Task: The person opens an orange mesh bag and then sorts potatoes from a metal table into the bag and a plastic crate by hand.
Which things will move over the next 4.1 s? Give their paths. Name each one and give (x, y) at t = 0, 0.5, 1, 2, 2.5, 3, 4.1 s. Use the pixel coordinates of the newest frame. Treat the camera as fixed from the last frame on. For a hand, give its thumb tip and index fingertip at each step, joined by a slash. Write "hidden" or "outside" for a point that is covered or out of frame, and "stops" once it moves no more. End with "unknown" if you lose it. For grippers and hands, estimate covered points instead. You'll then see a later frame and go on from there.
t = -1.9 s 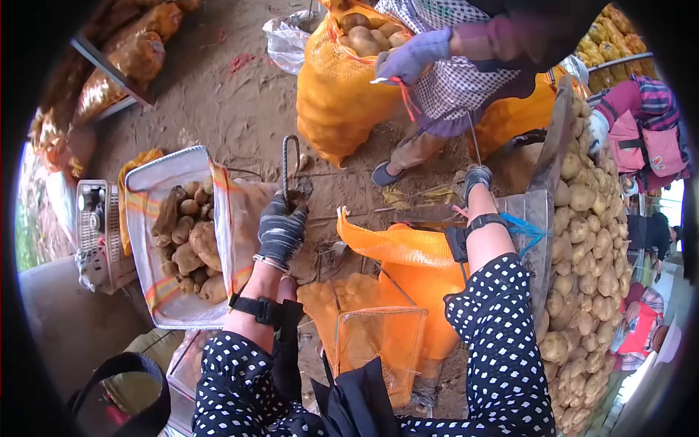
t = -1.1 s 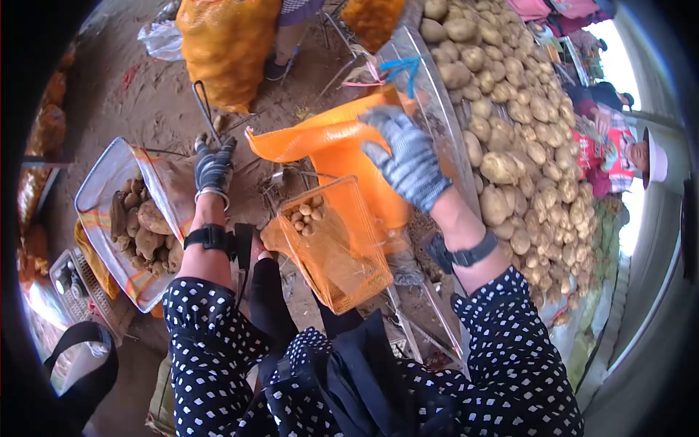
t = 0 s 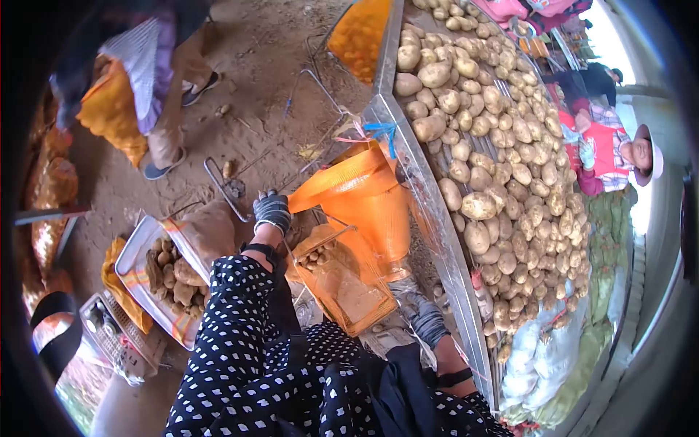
orange mesh bag: (355, 197) (342, 194) (361, 203) (355, 200) (353, 202) (365, 212) (434, 318)
left hand: (283, 207)/(284, 199) (312, 181)/(309, 182) (338, 227)/(343, 219) (357, 292)/(354, 276) (352, 282)/(348, 263) (292, 243)/(290, 226) (447, 324)/(440, 325)
right hand: (403, 308)/(408, 296) (346, 256)/(345, 243) (326, 246)/(326, 247) (373, 264)/(373, 265) (340, 298)/(346, 277) (427, 271)/(431, 261) (492, 396)/(493, 375)

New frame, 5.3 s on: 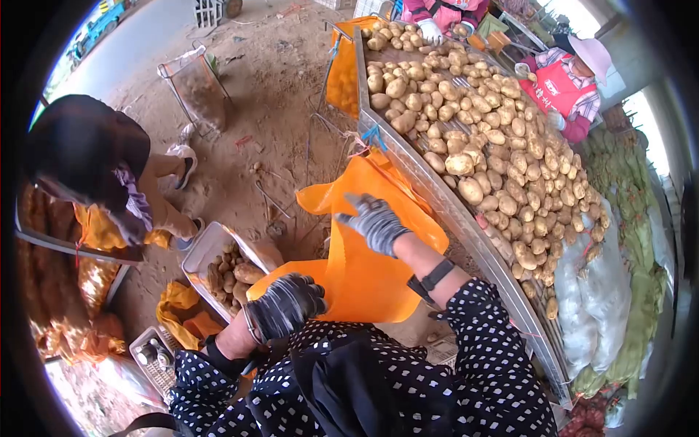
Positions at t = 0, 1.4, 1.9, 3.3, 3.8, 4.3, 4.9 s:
orange mesh bag: (355, 268) (266, 247) (279, 244) (266, 211) (351, 117) (285, 181) (251, 182)
left hand: (309, 316)/(311, 310) (115, 272)/(114, 270) (134, 256)/(134, 251) (155, 242)/(158, 236) (226, 167)/(230, 163) (281, 222)/(286, 208) (273, 174)/(275, 177)
right hand: (364, 223)/(348, 211) (394, 196)/(412, 189) (415, 213)/(424, 217) (329, 207)/(329, 195) (462, 143)/(473, 131) (320, 187)/(325, 172) (296, 196)/(298, 195)

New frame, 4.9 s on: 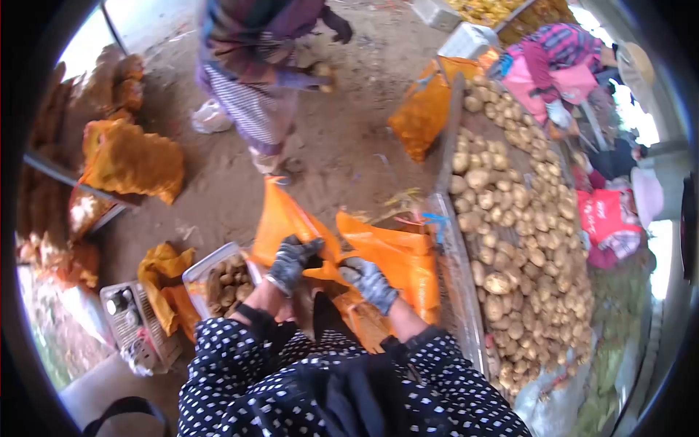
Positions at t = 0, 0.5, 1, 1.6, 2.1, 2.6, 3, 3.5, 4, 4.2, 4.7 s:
orange mesh bag: (293, 235) (307, 228) (352, 244) (439, 260) (495, 225) (351, 170) (315, 205) (339, 216) (350, 228) (345, 236) (348, 226)
left hand: (322, 241)/(321, 241) (338, 234)/(324, 234) (403, 290)/(394, 288) (498, 309)/(520, 303) (563, 117)/(560, 104) (330, 150)/(346, 135) (299, 206)/(303, 197) (322, 207)/(324, 205) (320, 227)/(315, 221) (276, 252)/(269, 247) (341, 179)/(341, 176)
right hand: (338, 273)/(338, 266) (383, 234)/(380, 237) (393, 309)/(392, 299) (500, 348)/(497, 341) (339, 268)/(341, 246) (345, 243)/(347, 225) (386, 281)/(385, 278) (381, 233)/(377, 237) (402, 227)/(398, 226) (419, 224)/(417, 225) (371, 229)/(380, 225)

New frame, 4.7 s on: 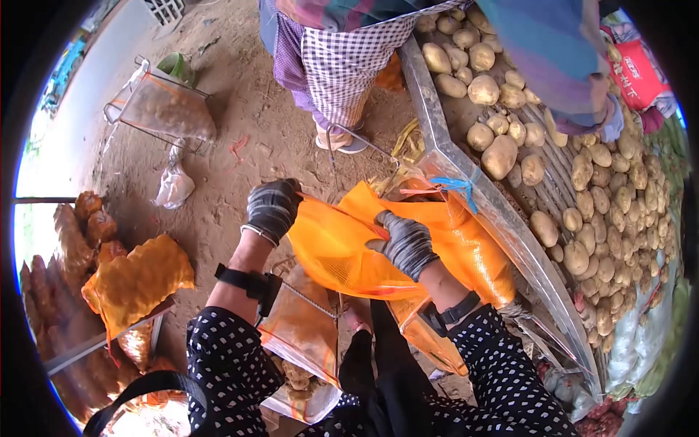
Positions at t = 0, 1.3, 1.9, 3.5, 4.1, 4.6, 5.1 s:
orange mesh bag: (344, 246) (330, 197) (328, 201) (340, 222) stops
left hand: (297, 199)/(296, 193) (293, 154)/(291, 153) (305, 276)/(296, 257) (268, 292)/(267, 285) (284, 321)/(282, 323) (564, 332)/(573, 321) (584, 314)/(594, 292)
right hand: (371, 241)/(382, 225) (379, 176)/(380, 171) (388, 196)/(391, 195) (370, 357)/(371, 340) (584, 345)/(598, 337) (600, 328)/(609, 315) (652, 313)/(662, 305)

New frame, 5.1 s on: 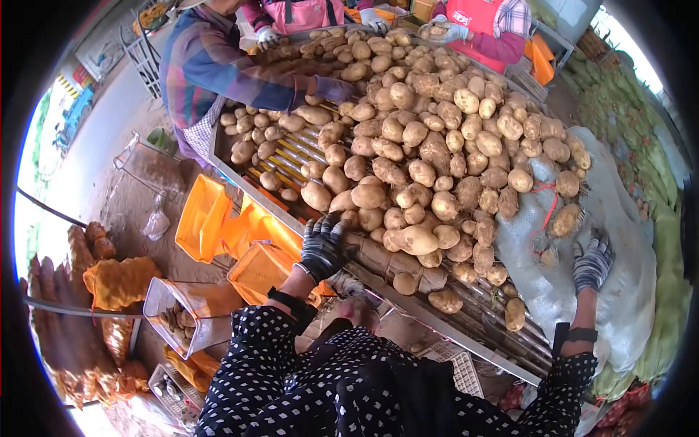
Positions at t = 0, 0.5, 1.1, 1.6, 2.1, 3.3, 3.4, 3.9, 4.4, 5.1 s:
large elongated potato: (435, 153) (435, 153) (435, 153) (435, 153) (435, 153) (435, 153) (435, 153) (432, 164) (407, 158) (346, 178)
left hand: (353, 248)/(346, 218) (376, 194)/(380, 178) (372, 161)/(375, 138) (343, 148)/(352, 140) (421, 171)/(429, 154) (342, 160)/(344, 151) (366, 157)/(369, 146) (433, 161)/(439, 154) (400, 153)/(404, 142) (326, 155)/(347, 148)

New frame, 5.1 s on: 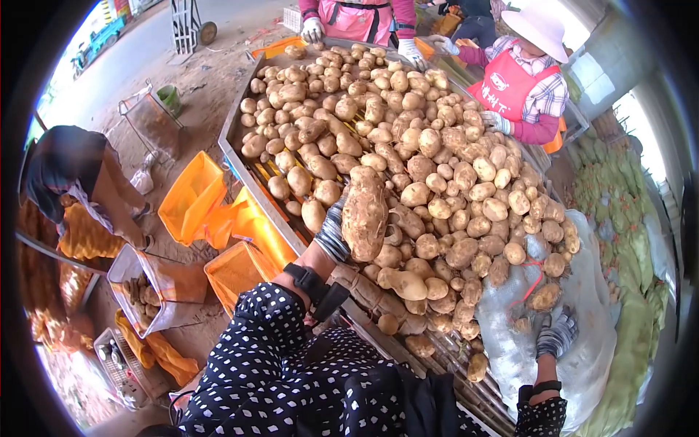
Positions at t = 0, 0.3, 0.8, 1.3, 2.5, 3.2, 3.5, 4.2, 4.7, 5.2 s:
large elongated potato: (365, 214) (360, 204) (361, 203) (361, 203) (367, 236) (378, 243) (381, 246) (350, 218) (317, 198) (279, 193)
left hand: (353, 186)/(376, 187) (342, 183)/(351, 181) (212, 222)/(218, 226) (253, 362)/(245, 364) (334, 225)/(362, 220) (361, 250)/(357, 220) (366, 247)/(368, 233) (318, 198)/(356, 195) (283, 180)/(313, 173) (250, 180)/(276, 168)
right hand: (549, 318)/(570, 307) (549, 319)/(568, 307) (549, 322)/(567, 310) (548, 320)/(567, 308) (412, 229)/(417, 198) (367, 207)/(388, 195) (399, 200)/(394, 195) (422, 254)/(435, 228) (434, 284)/(442, 269) (436, 282)/(441, 276)

